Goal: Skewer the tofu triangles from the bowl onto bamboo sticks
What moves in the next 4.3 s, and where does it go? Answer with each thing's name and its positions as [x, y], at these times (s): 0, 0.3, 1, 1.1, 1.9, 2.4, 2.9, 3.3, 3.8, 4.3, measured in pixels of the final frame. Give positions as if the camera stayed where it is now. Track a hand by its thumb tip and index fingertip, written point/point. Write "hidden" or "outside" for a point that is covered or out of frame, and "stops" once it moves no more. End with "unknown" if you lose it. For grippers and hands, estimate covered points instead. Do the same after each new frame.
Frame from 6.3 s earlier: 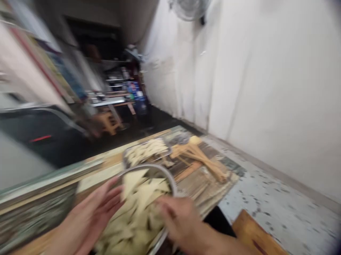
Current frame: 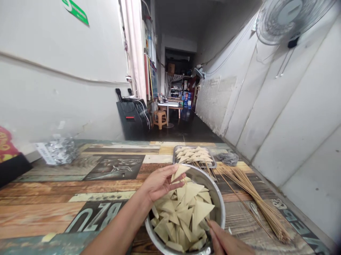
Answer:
bamboo skewer: hidden hidden [194, 196] [195, 196] [208, 160] hidden hidden hidden hidden hidden
bamboo skewer: hidden hidden hidden hidden hidden hidden hidden hidden [222, 172] [217, 182]
tofu triangle: hidden hidden [198, 206] [199, 205] [209, 161] hidden hidden hidden hidden hidden
tofu triangle: hidden hidden [190, 187] [190, 186] [205, 155] hidden hidden hidden hidden hidden
tofu triangle: [180, 171] [180, 171] [181, 173] [182, 173] [201, 151] hidden hidden hidden hidden hidden
left hand: [178, 168]/[179, 167] [177, 169]/[178, 167] [179, 171]/[181, 170] [179, 170]/[183, 170] [182, 174]/[185, 169] [186, 176]/[187, 172] [188, 180]/[189, 177] [190, 183]/[190, 179] [185, 182]/[185, 178] [186, 183]/[182, 182]

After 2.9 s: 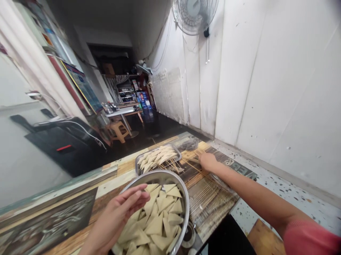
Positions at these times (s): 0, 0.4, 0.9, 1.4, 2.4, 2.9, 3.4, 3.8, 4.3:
bamboo skewer: hidden hidden [179, 162] [175, 175] [170, 210] [160, 207] [157, 202] [156, 200] [155, 196]
left hand: [142, 192]/[148, 185] [145, 194]/[149, 188] [145, 193]/[147, 188] [152, 191]/[149, 191] [146, 184]/[145, 182] [140, 183]/[134, 180] [137, 181]/[138, 177] [137, 181]/[136, 179] [137, 181]/[137, 180]
right hand: [199, 163]/[199, 159] [191, 158]/[192, 154] [184, 166]/[183, 171] [184, 182]/[178, 185] [183, 225]/[175, 228] [174, 227]/[165, 224] [170, 218]/[161, 213] [169, 216]/[161, 211] [168, 214]/[160, 207]

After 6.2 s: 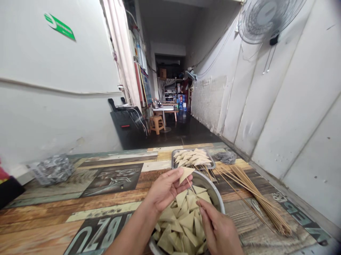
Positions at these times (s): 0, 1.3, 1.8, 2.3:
bamboo skewer: [194, 192] [191, 192] [201, 197] [217, 199]
tofu triangle: [185, 174] [175, 167] [195, 182] [214, 191]
left hand: [183, 171]/[185, 171] [172, 165]/[173, 163] [192, 179]/[195, 179] [188, 198]/[183, 191]
right hand: [204, 213]/[197, 203] [205, 213]/[198, 220] [209, 206]/[201, 208] [230, 222]/[221, 221]

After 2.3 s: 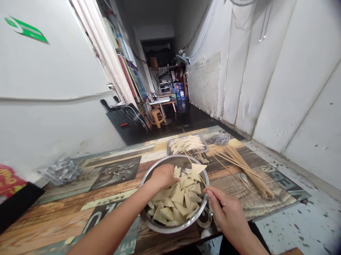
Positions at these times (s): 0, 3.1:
bamboo skewer: [200, 176] [192, 180]
tofu triangle: [197, 171] [194, 181]
left hand: [179, 180]/[176, 175] [168, 182]/[175, 183]
right hand: [210, 194]/[203, 194] [206, 209]/[200, 204]

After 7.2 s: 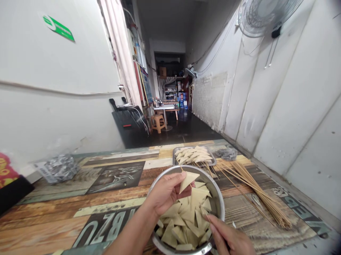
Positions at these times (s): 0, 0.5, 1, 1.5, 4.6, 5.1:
bamboo skewer: hidden [205, 185] [226, 191] [224, 194] hidden hidden
tofu triangle: hidden [206, 187] [228, 194] [226, 197] hidden hidden
tofu triangle: [188, 180] [196, 172] [217, 177] [217, 180] hidden hidden

